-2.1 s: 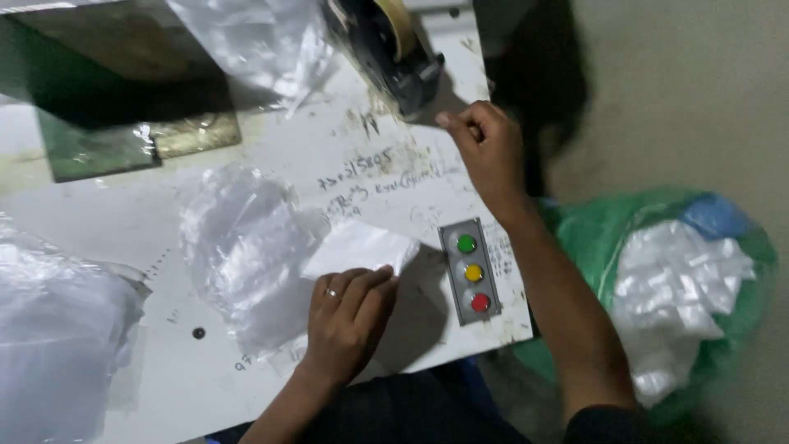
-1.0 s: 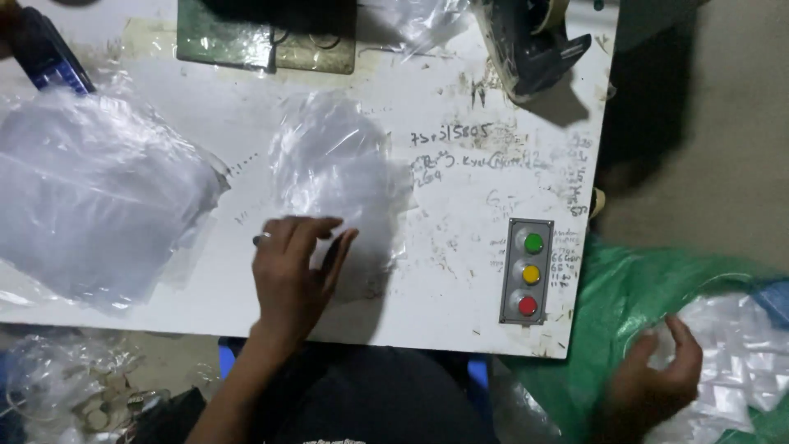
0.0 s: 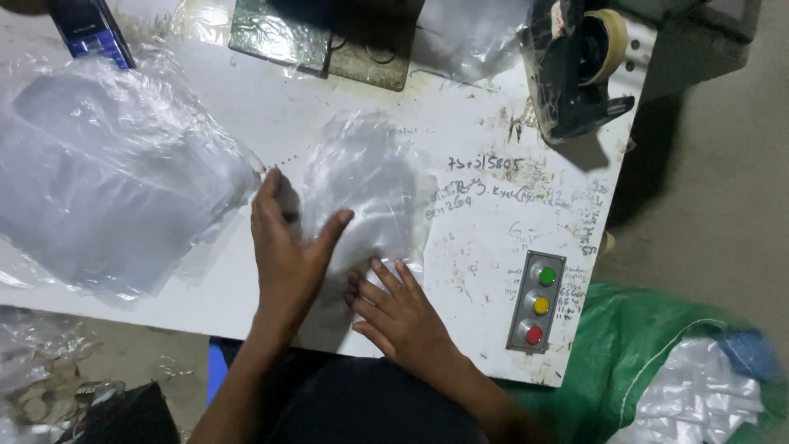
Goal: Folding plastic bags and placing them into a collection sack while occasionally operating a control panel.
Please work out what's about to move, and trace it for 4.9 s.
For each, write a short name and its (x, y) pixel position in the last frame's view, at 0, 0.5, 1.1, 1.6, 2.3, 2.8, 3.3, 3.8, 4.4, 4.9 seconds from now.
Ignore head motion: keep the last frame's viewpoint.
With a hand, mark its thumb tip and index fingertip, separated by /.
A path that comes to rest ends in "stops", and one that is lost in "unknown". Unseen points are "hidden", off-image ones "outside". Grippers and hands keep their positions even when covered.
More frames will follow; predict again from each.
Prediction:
bundle of clear plastic bags: (364, 197) (384, 218) (381, 354) (372, 313) (406, 343) (408, 350) (376, 346) (386, 310) (396, 220) (413, 190)
single clear plastic wrapper bag: hidden hidden hidden hidden hidden hidden (328, 333) (350, 288) (389, 219) (410, 201)
left hand: (348, 212)/(274, 170) (360, 265)/(349, 256) (364, 339)/(341, 378) (372, 305)/(375, 293) (152, 227)/(153, 237) (167, 237)/(165, 245) (328, 291)/(344, 302) (391, 314)/(376, 322) (430, 259)/(429, 249) (405, 219)/(417, 184)
right hand: (355, 324)/(349, 300) (410, 324)/(472, 233) (406, 395)/(408, 321) (379, 331)/(409, 280) (398, 341)/(399, 310) (400, 350)/(423, 305) (370, 334)/(392, 308) (396, 318)/(400, 285) (420, 243)/(417, 242) (441, 215)/(437, 217)

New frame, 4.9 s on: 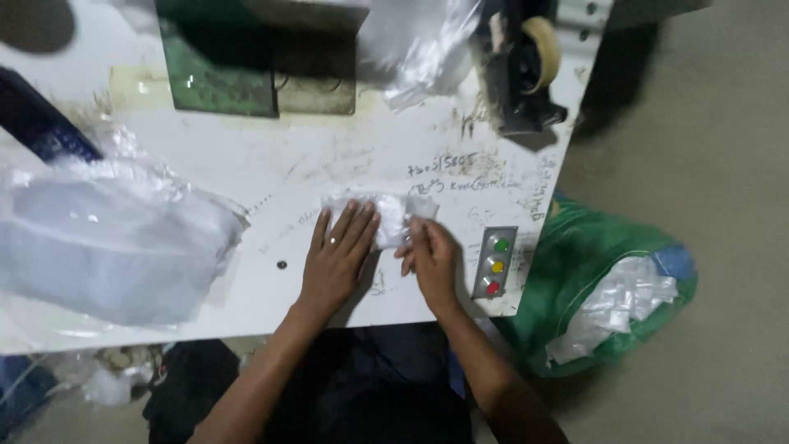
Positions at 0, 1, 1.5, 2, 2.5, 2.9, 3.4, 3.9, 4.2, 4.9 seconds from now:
bundle of clear plastic bags: (380, 220) (392, 267) (373, 301) (369, 283) (402, 265) (451, 283) (608, 336) hidden hidden hidden
green woven sack: (604, 290) (604, 290) (604, 290) (604, 290) (604, 290) (604, 290) (604, 290) (568, 283) (560, 279) (610, 300)
single clear plastic wrapper bag: (380, 220) (392, 267) (373, 301) (369, 283) (402, 265) (451, 283) (608, 336) hidden hidden hidden
left hand: (377, 241)/(382, 212) (383, 272)/(382, 263) (353, 288)/(353, 281) (371, 275)/(357, 271) (382, 274)/(380, 269) (444, 281)/(439, 284) (609, 305)/(572, 301) (561, 249)/(552, 244) (589, 277)/(563, 273) (623, 260)/(602, 273)
right hand: (408, 225)/(406, 220) (394, 288)/(400, 252) (382, 291)/(385, 280) (503, 167)/(508, 160) (551, 141)/(558, 151) (471, 244)/(464, 255) (619, 339)/(615, 337) (604, 330)/(613, 338) (600, 329)/(591, 329) (723, 364)/(721, 365)

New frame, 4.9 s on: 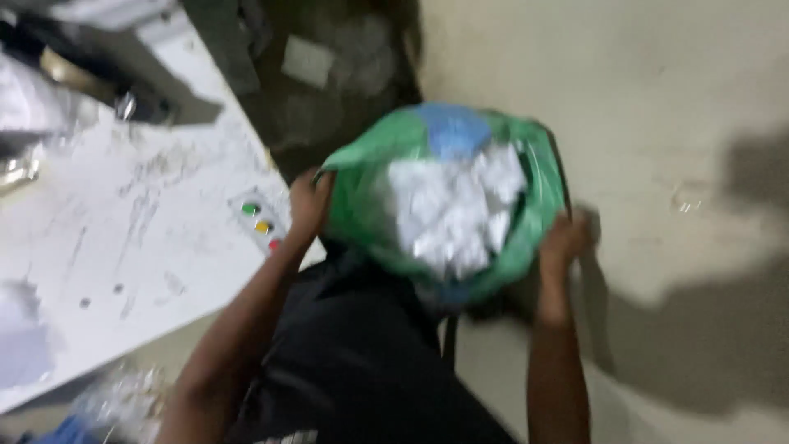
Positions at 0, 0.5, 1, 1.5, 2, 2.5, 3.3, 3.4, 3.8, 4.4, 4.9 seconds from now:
green woven sack: (444, 203) (441, 187) (426, 187) (439, 184) stops
bundle of clear plastic bags: (8, 99) (8, 99) (8, 99) (8, 99) (8, 99) (8, 99) (28, 95) (72, 117) (128, 192) (107, 348) (122, 365)
bundle of clear plastic bags: outside outside outside outside outside outside outside outside (84, 265) (71, 241) (71, 241)
left hand: (330, 176)/(329, 195) (345, 179)/(337, 186) (281, 213)/(283, 211) (131, 291)/(147, 292) (16, 291)/(44, 283) outside outside outside (27, 262)/(34, 243) (57, 388)/(71, 405) (51, 389)/(61, 384)
right hand: (557, 215)/(560, 216) (424, 175)/(410, 174) (393, 134)/(392, 132) (204, 279)/(211, 264) (193, 266)/(212, 273) (71, 151)/(102, 129) (20, 111)/(59, 84) (73, 142)/(111, 128) (105, 202)/(158, 175) (125, 343)/(123, 302) (128, 327)/(132, 329)

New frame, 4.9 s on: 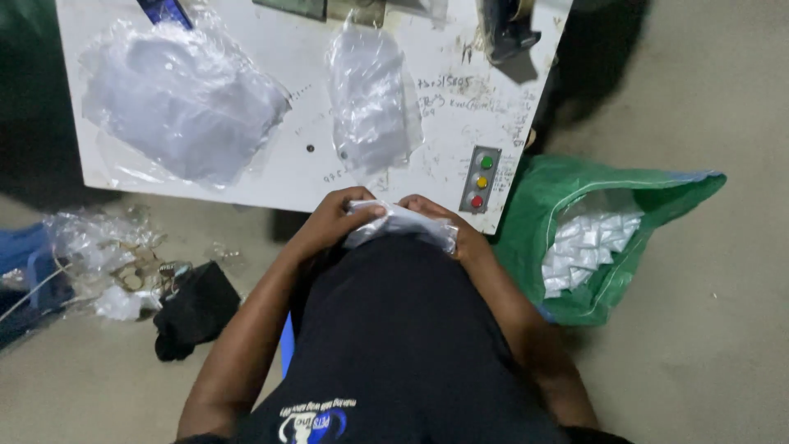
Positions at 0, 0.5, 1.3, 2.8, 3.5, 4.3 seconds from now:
bundle of clear plastic bags: (401, 226) (426, 104) (455, 128) (444, 212) (427, 202) (439, 148)
left hand: (386, 213)/(379, 213) (354, 140)/(353, 135) (470, 132)/(452, 133) (455, 224)/(439, 185) (430, 213)/(422, 195) (373, 128)/(376, 126)
right hand: (418, 199)/(398, 200) (434, 133)/(441, 120) (464, 154)/(484, 126) (468, 213)/(456, 217) (445, 183)/(442, 195) (420, 150)/(423, 146)

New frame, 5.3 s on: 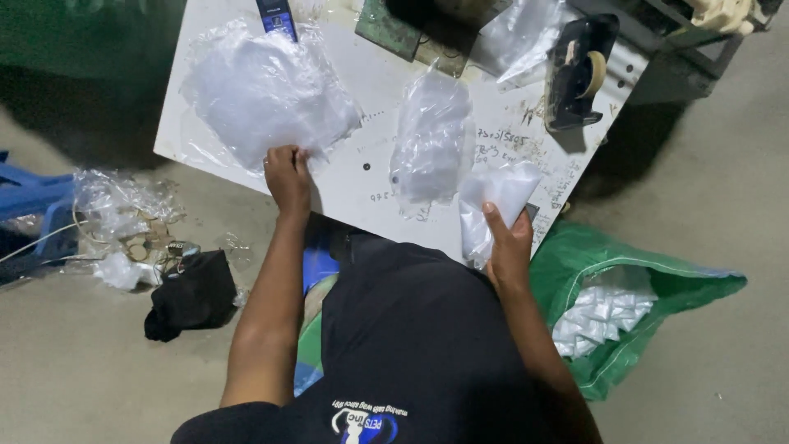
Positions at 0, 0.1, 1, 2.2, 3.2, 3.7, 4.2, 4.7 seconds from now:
bundle of clear plastic bags: (496, 207) (494, 206) (454, 210) (481, 229) (480, 221) (467, 255) (471, 253) (491, 233)
single clear plastic wrapper bag: hidden hidden (416, 175) (475, 225) (480, 221) (467, 255) (471, 253) (491, 233)
left hand: (304, 149)/(296, 153) (295, 144)/(295, 153) (427, 197)/(427, 191) (534, 246)/(530, 243) (473, 216)/(479, 202) (460, 245)/(456, 239) (469, 241)/(462, 235) (475, 227)/(475, 226)
right hand: (483, 201)/(497, 195) (484, 203)/(496, 197) (453, 210)/(465, 197) (493, 246)/(485, 245) (479, 247)/(489, 221) (472, 250)/(476, 240) (488, 236)/(488, 220) (584, 104)/(584, 116)

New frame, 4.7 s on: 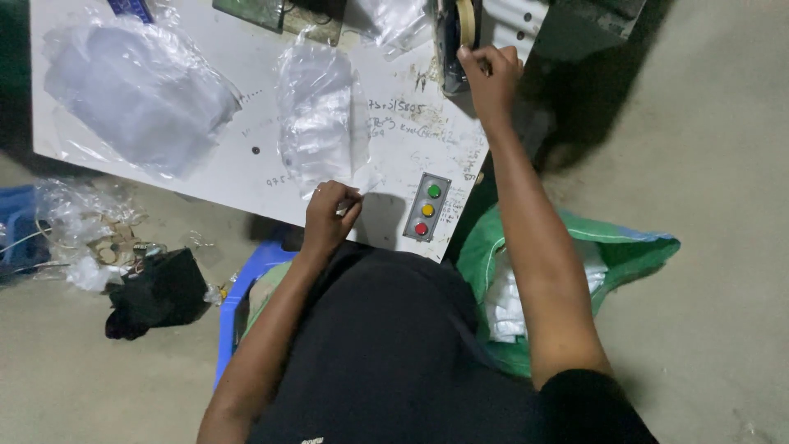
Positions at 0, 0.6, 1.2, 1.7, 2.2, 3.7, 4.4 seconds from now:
bundle of clear plastic bags: (374, 207) (390, 205) (411, 184) stops
bundle of clear plastic bags: (320, 117) (320, 117) (320, 117) (315, 101) (327, 196) (320, 165) (263, 157)
single clear plastic wrapper bag: (374, 207) (390, 205) (411, 184) stops
left hand: (358, 201)/(354, 200) (379, 201)/(379, 203) (341, 169)/(337, 172) (321, 112)/(281, 102) (294, 203)/(294, 204) (178, 134)/(159, 137) (245, 139)/(243, 135)
right hand: (462, 56)/(469, 70) (399, 176)/(401, 188) (401, 171)/(417, 157) (327, 128)/(346, 112) (338, 202)/(353, 175) (305, 163)/(323, 154) (249, 161)/(269, 149)

